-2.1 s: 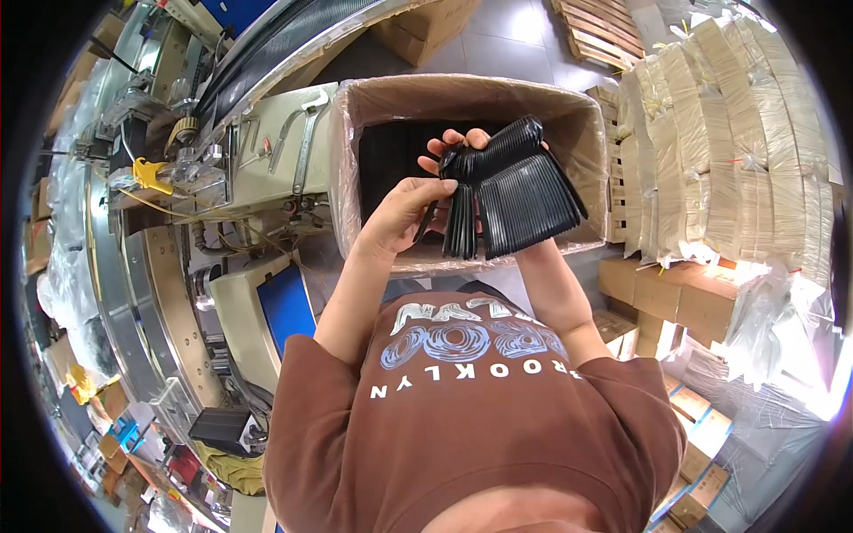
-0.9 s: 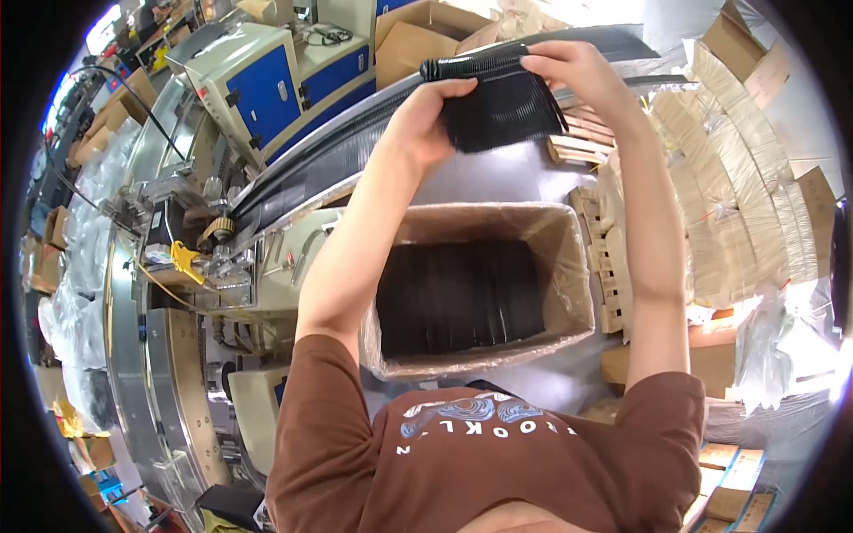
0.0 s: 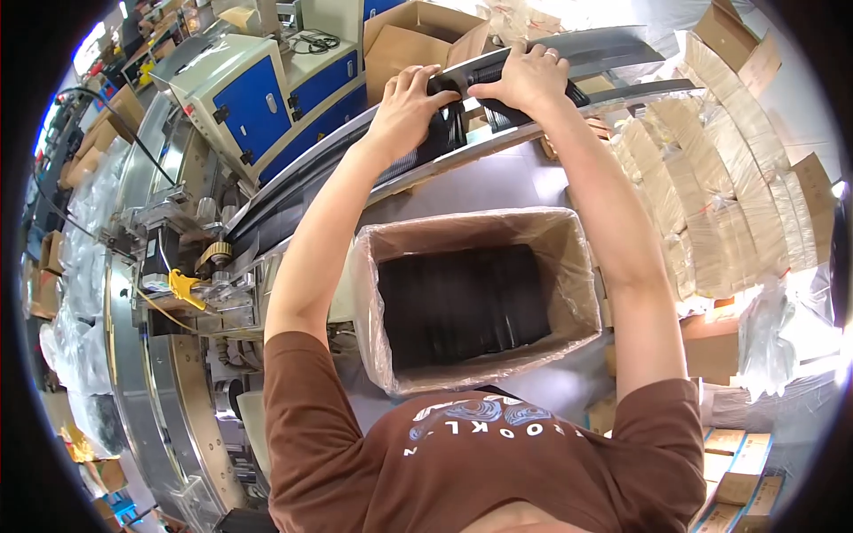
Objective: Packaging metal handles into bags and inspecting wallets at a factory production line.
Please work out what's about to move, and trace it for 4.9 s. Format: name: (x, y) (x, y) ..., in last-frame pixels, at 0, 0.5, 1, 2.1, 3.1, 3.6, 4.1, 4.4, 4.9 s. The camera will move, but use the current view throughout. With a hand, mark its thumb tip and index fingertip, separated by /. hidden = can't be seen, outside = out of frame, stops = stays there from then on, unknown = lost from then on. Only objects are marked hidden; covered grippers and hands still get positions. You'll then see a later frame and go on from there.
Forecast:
stack of black plastic spoons: (522, 96) (484, 105) hidden hidden hidden hidden hidden hidden hidden
stack of black plastic spoons: hidden hidden hidden (515, 329) (564, 222) (544, 69) hidden hidden hidden
left hand: (418, 115)/(456, 95) (470, 164)/(433, 124) (476, 183)/(481, 169) (511, 349)/(506, 334) (554, 227)/(569, 199) (543, 62)/(548, 49) (506, 157)/(519, 132) (437, 339)/(446, 331) (462, 339)/(462, 333)
right hand: (478, 92)/(528, 50) (456, 88)/(502, 51) (549, 95)/(549, 75) (507, 320)/(491, 288) (602, 180)/(584, 152) (507, 55)/(540, 46) (556, 148)/(561, 135) (535, 329)/(530, 324) (534, 347)/(526, 348)

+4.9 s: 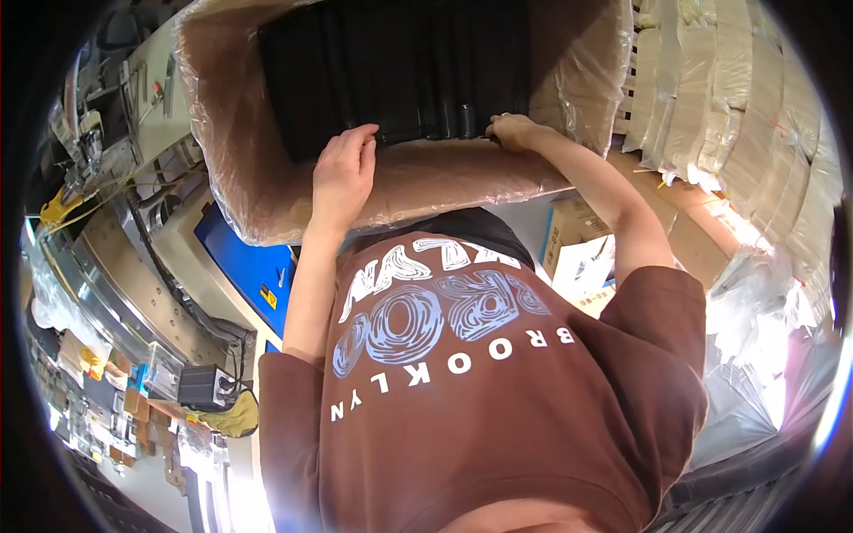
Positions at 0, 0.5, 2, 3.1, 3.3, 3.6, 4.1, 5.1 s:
stack of black plastic spoons: hidden hidden (497, 105) (449, 94) (429, 81) (412, 72) (411, 100) hidden
single black plastic spoon: hidden (494, 137) (361, 118) hidden hidden hidden hidden hidden
left hand: (370, 143)/(371, 131) (421, 126)/(422, 112) (362, 98)/(380, 96) (420, 74)/(452, 77) (401, 68)/(438, 59) (392, 65)/(443, 47) (387, 82)/(451, 64) unknown
right hand: (502, 141)/(491, 137) (515, 143)/(507, 140) (473, 122)/(462, 99) (470, 42)/(438, 38) (457, 36)/(463, 34) (481, 28)/(477, 12) (460, 209)/(444, 227) unknown

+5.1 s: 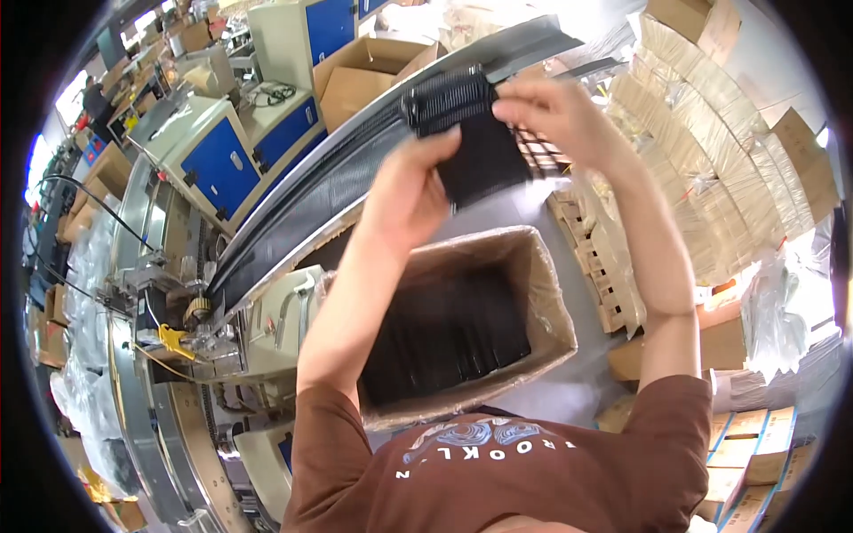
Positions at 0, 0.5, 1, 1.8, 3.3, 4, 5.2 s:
stack of black plastic spoons: (467, 136) (496, 87) hidden hidden hidden hidden hidden
stack of black plastic spoons: hidden hidden hidden (505, 305) (508, 295) (504, 156) hidden
left hand: (456, 137)/(476, 127) (486, 75)/(494, 57) unknown
right hand: (506, 115)/(503, 108) (458, 58)/(473, 42) unknown

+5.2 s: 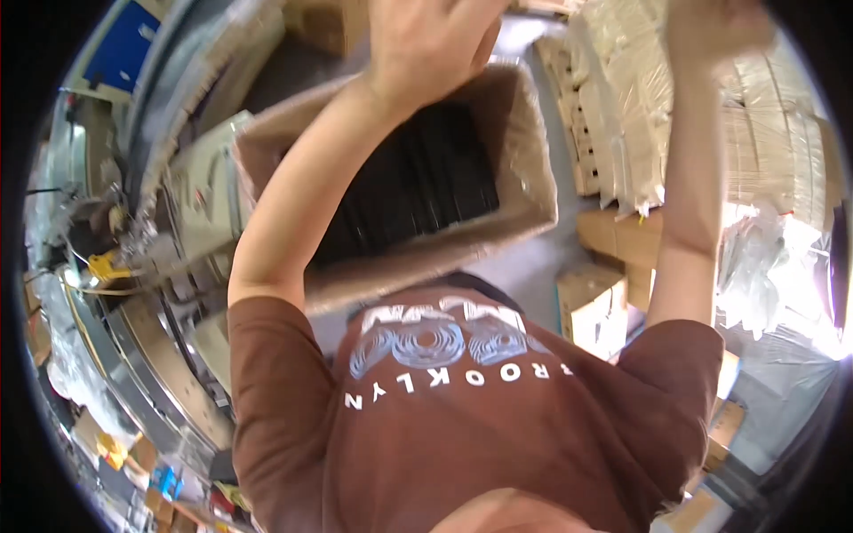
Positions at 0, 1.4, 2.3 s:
left hand: (504, 17)/outside (462, 165)/(445, 156) unknown
right hand: outside (467, 143)/(468, 132) unknown

